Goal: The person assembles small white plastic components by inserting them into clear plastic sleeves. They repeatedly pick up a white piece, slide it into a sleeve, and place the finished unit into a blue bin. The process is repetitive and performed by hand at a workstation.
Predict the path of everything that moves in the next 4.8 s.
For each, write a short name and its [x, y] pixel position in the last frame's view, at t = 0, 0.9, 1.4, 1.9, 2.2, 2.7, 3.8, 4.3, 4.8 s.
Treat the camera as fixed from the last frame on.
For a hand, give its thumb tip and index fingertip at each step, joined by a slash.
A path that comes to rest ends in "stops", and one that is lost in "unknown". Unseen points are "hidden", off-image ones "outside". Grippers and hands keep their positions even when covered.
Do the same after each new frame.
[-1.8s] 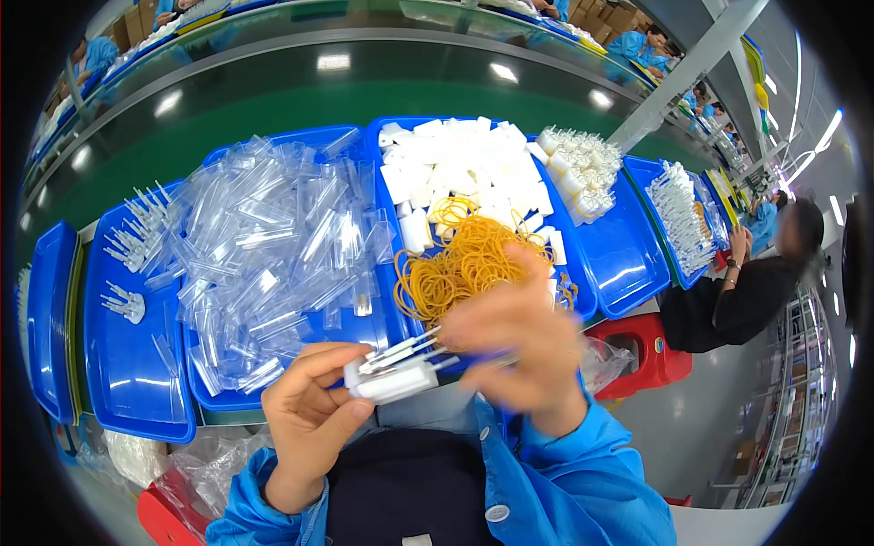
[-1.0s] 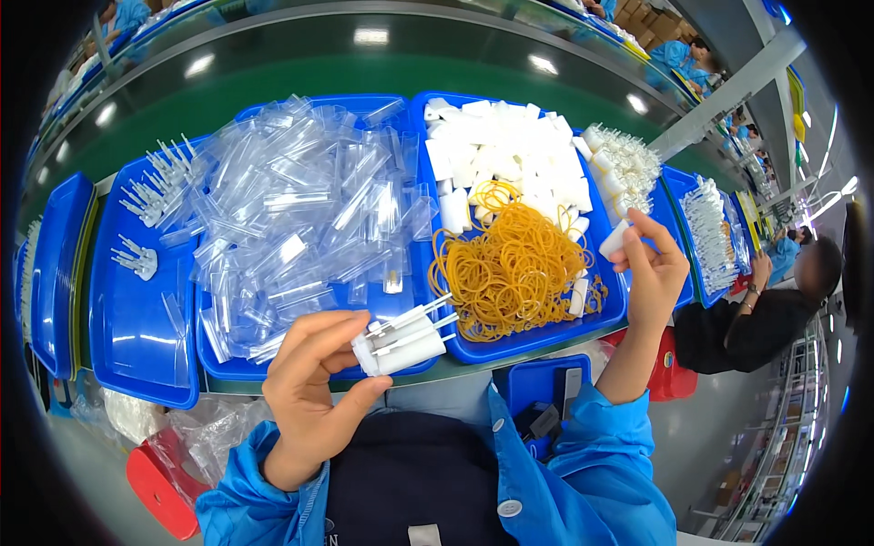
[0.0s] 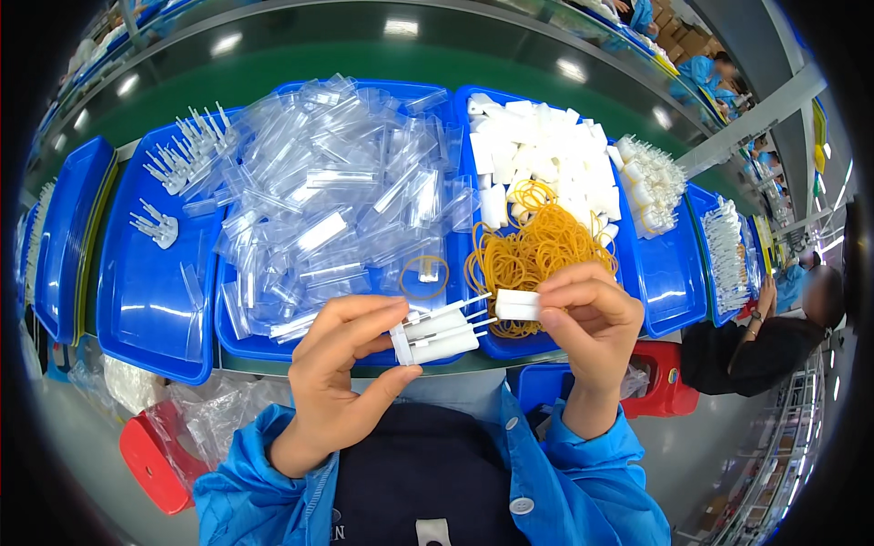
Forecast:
white pronged plastic holder: [429, 342] [438, 353] [424, 343] [418, 332] [412, 333] [411, 333] [429, 350] [426, 337] [411, 333]
white plastic piece: [518, 304] [459, 357] [436, 350] [437, 343] [431, 344] [431, 343] hidden hidden hidden
white plastic piece: hidden hidden [605, 201] [538, 279] [510, 299] [510, 305] [449, 351] [435, 344] [427, 347]
right hand: [542, 316]/[547, 301] [469, 366]/[473, 348] [608, 206]/[612, 192] [558, 291]/[561, 268] [526, 308]/[525, 289] [524, 297]/[525, 285] [463, 359]/[460, 337] [611, 194]/[615, 178] [620, 222]/[625, 212]

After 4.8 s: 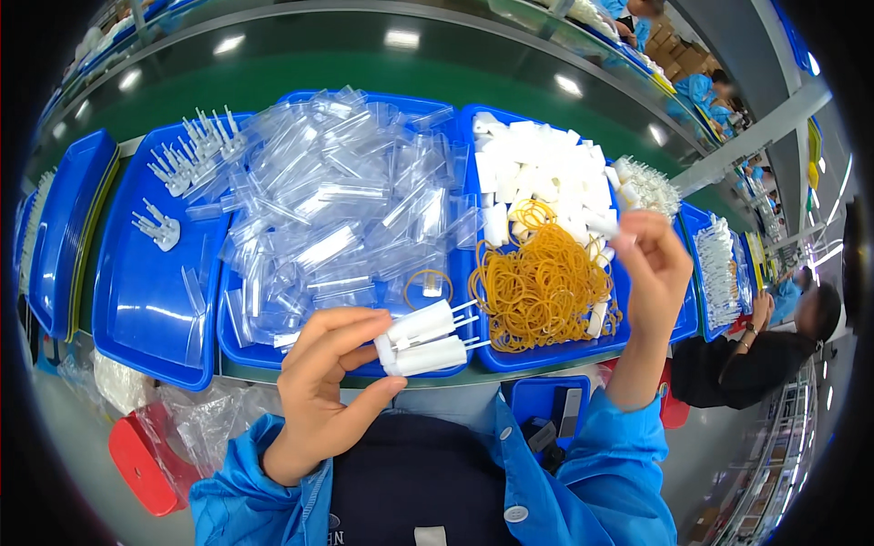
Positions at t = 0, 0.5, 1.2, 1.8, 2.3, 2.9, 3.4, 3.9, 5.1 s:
white pronged plastic holder: [417, 344] [421, 348] [422, 353] [339, 337] [381, 340] [392, 346] [390, 344] [391, 346] [406, 343]
white plastic piece: [605, 225] [488, 334] [439, 348] [349, 332] hidden hidden hidden hidden hidden
clear plastic sleeve: hidden hidden hidden hidden [483, 312] [474, 342] [469, 342] [464, 346] [464, 305]
left hand: [401, 378]/[389, 322] [403, 380]/[394, 323] [410, 389]/[404, 331] [321, 374]/[312, 315] [364, 377]/[361, 328] [389, 376]/[380, 334] [392, 377]/[383, 338] [396, 384]/[395, 354] [402, 387]/[396, 341]
right hand: [617, 240]/[621, 231] [503, 337]/[499, 316] [449, 367]/[453, 345] [488, 244]/[484, 210] [502, 322]/[510, 286] [490, 349]/[494, 314] [481, 351]/[488, 319] [481, 350]/[485, 319] [445, 348]/[486, 272]

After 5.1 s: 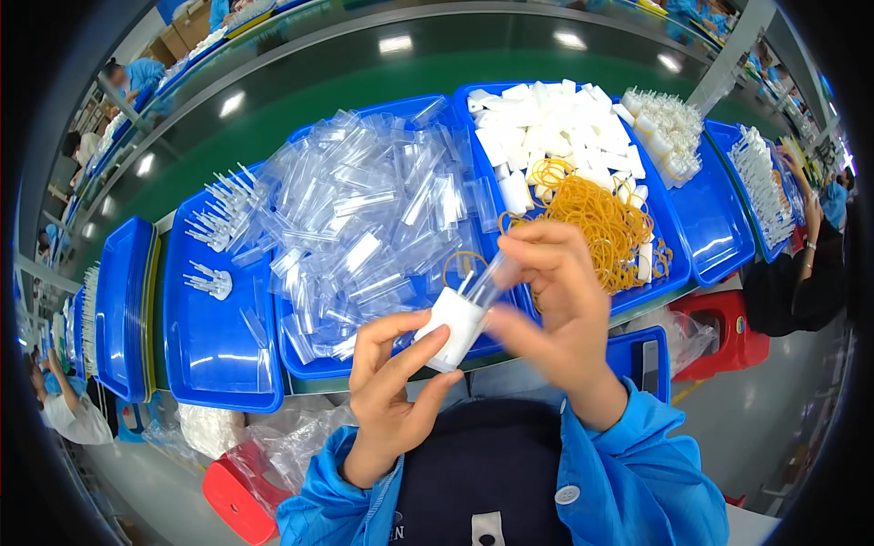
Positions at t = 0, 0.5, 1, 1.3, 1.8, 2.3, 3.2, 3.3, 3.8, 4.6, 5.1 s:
white pronged plastic holder: [451, 329] [445, 326] [389, 318] [300, 328] [331, 324] [360, 319] [420, 330] [421, 330] [428, 328] [431, 328] [438, 319]
clear plastic sleeve: [492, 280] [464, 285] hidden hidden hidden hidden hidden hidden hidden hidden hidden
clear plastic sleeve: hidden hidden hidden hidden [461, 293] [483, 269] [520, 286] [520, 286] [507, 305] [503, 308] [485, 284]
left hand: [456, 372]/[438, 328] [450, 364]/[426, 326] [388, 357]/[345, 322] [275, 368]/[259, 312] [300, 357]/[295, 309] [350, 351]/[326, 311] [427, 365]/[397, 321] [429, 366]/[399, 322] [436, 363]/[406, 315] [436, 363]/[422, 332] [445, 352]/[427, 319]
right hand: [484, 325]/[504, 243] [446, 366]/[471, 260] [454, 335]/[464, 272] [449, 325]/[431, 313] [474, 307]/[459, 279] [511, 294]/[507, 266] [548, 280]/[539, 260] [548, 279]/[539, 259] [533, 294]/[526, 275] [526, 299]/[519, 283] [464, 329]/[509, 242]

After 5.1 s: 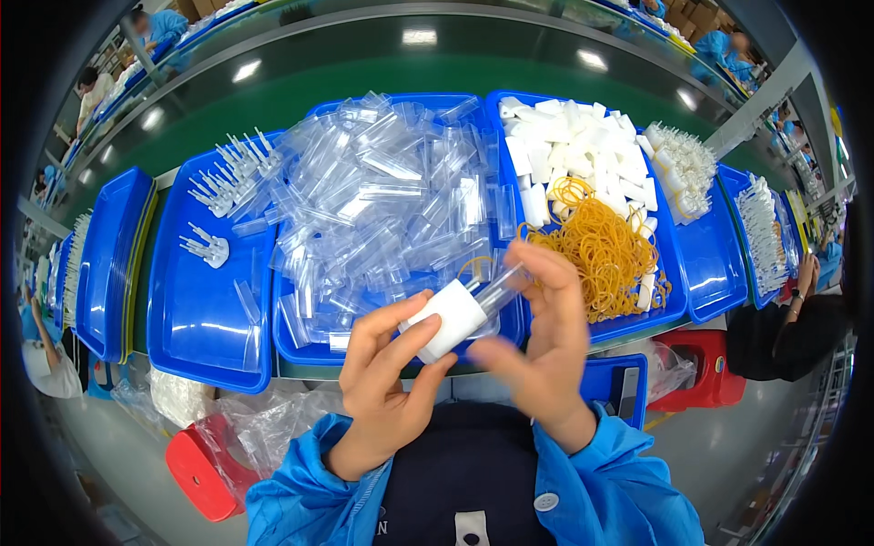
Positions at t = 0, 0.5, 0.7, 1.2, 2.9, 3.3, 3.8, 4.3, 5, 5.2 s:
white pronged plastic holder: [445, 321] [445, 322] [395, 318] [393, 317] [420, 327] [422, 329] [424, 332] [428, 331] [442, 331] [448, 328]
clear plastic sleeve: [500, 292] [462, 308] hidden hidden hidden hidden hidden hidden hidden hidden
clear plastic sleeve: hidden hidden hidden [479, 302] [494, 309] [513, 299] [499, 317] [500, 316] [493, 299] [480, 295]
left hand: [447, 355]/[436, 319] [454, 357]/[433, 318] [409, 345]/[354, 296] [400, 353]/[369, 301] [424, 360]/[406, 315] [423, 365]/[408, 319] [427, 370]/[410, 322] [430, 366]/[423, 327] [447, 364]/[440, 328] [451, 358]/[432, 319]
right hand: [472, 334]/[529, 253] [433, 354]/[478, 287] [483, 317]/[501, 254] [503, 305]/[488, 286] [515, 318]/[517, 283] [534, 292]/[532, 271] [516, 307]/[513, 288] [509, 314]/[511, 293] [456, 347]/[514, 263] [436, 361]/[500, 268]

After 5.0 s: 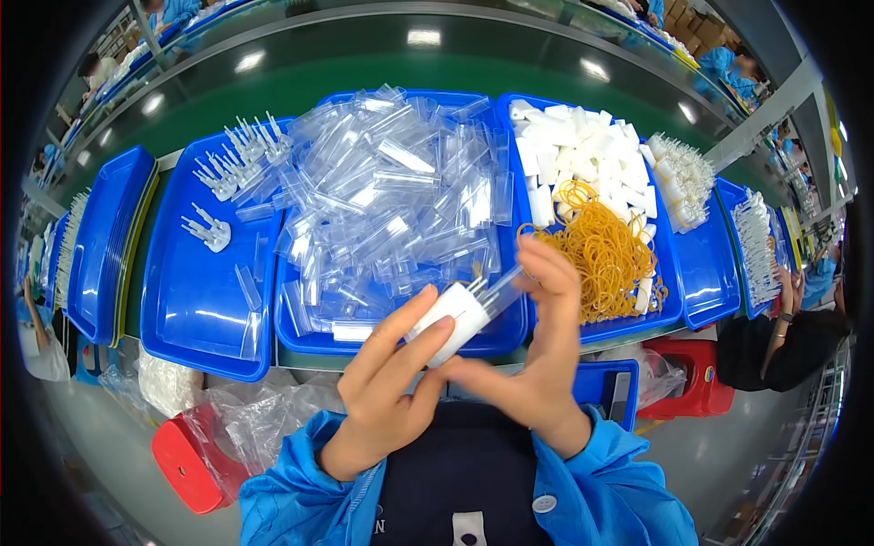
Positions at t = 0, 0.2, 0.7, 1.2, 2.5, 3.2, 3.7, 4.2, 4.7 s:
white pronged plastic holder: [449, 324] [456, 320] [397, 307] [393, 309] [428, 325] [431, 328] [444, 328] [454, 326] [298, 306]
clear plastic sleeve: hidden hidden hidden [494, 265] [508, 307] [504, 316] [503, 310] [469, 307] hidden
left hand: [452, 357]/[449, 319] [456, 351]/[441, 310] [417, 344]/[375, 292] [402, 343]/[370, 286] [429, 359]/[412, 308] [434, 361]/[434, 321] [448, 365]/[448, 327] [465, 359]/[429, 310] [316, 340]/[257, 294]
right hand: [464, 339]/[525, 258] [442, 353]/[512, 262] [494, 301]/[499, 257] [507, 289]/[501, 265] [536, 302]/[529, 278] [527, 319]/[524, 294] [502, 322]/[521, 272] [445, 358]/[489, 283] [459, 319]/[455, 288]

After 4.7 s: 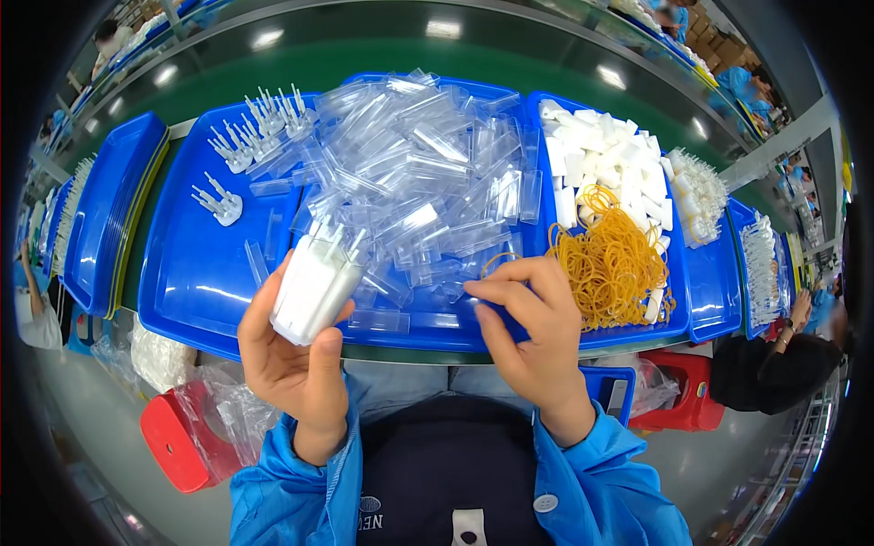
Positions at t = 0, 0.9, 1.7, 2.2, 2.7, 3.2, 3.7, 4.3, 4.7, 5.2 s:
white pronged plastic holder: [315, 288] [407, 305] [443, 321] [447, 318] [452, 321] [486, 312] [493, 305] [439, 296] [467, 299] [473, 304]
clear plastic sleeve: [468, 317] [545, 280] [523, 313] [524, 309] [512, 311] [535, 280] [505, 301] hidden hidden hidden
left hand: [332, 325]/[272, 273] [407, 343]/[377, 279] [440, 355]/[430, 300] [442, 349]/[439, 300] [443, 355]/[456, 321] [473, 339]/[456, 287] [487, 337]/[457, 282] [445, 327]/[399, 278] [455, 331]/[430, 303] [452, 329]/[442, 311]
right hand: [478, 314]/[479, 281] [581, 282]/[569, 264] [548, 314]/[546, 289] [540, 314]/[540, 287] [533, 308]/[531, 280] [453, 349]/[554, 250] [469, 337]/[537, 265] [509, 301]/[514, 289] [451, 349]/[508, 260] [449, 339]/[509, 262]

